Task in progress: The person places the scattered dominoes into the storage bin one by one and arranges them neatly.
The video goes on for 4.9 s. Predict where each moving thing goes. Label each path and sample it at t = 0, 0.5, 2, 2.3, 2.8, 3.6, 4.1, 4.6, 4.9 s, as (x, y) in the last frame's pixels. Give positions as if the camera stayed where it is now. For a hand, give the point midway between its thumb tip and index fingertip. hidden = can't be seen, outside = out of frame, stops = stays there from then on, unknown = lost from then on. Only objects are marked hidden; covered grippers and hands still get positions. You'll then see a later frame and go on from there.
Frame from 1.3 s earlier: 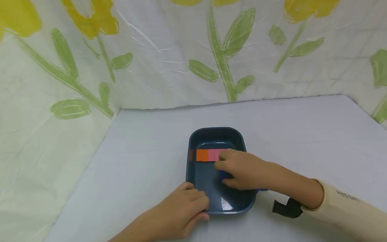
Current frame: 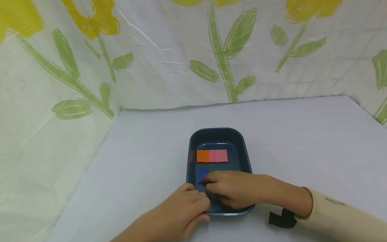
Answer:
blue domino: hidden hidden (259, 188) (258, 188) (259, 187) (250, 164) (227, 171) (221, 174) (217, 175)
right hand: (211, 197) (209, 190) (253, 190) (252, 191) (255, 191) (248, 168) (226, 176) (214, 183) (212, 185)

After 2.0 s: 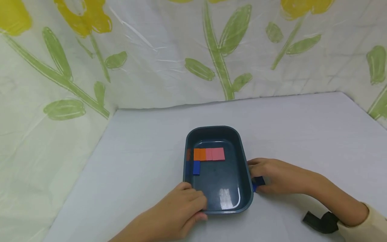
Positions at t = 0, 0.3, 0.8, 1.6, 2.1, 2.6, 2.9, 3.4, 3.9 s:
blue domino: (255, 186) (254, 186) (255, 186) (245, 162) (223, 170) (217, 172) (213, 174) (207, 176) (203, 168)
right hand: (249, 188) (248, 189) (250, 189) (243, 167) (222, 175) (210, 182) (208, 184) (213, 200) (210, 194)

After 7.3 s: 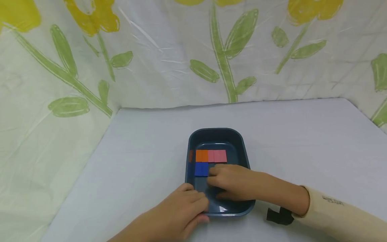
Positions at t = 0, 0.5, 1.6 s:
blue domino: (226, 182) (214, 187) (211, 170)
right hand: (212, 194) (218, 209) (215, 194)

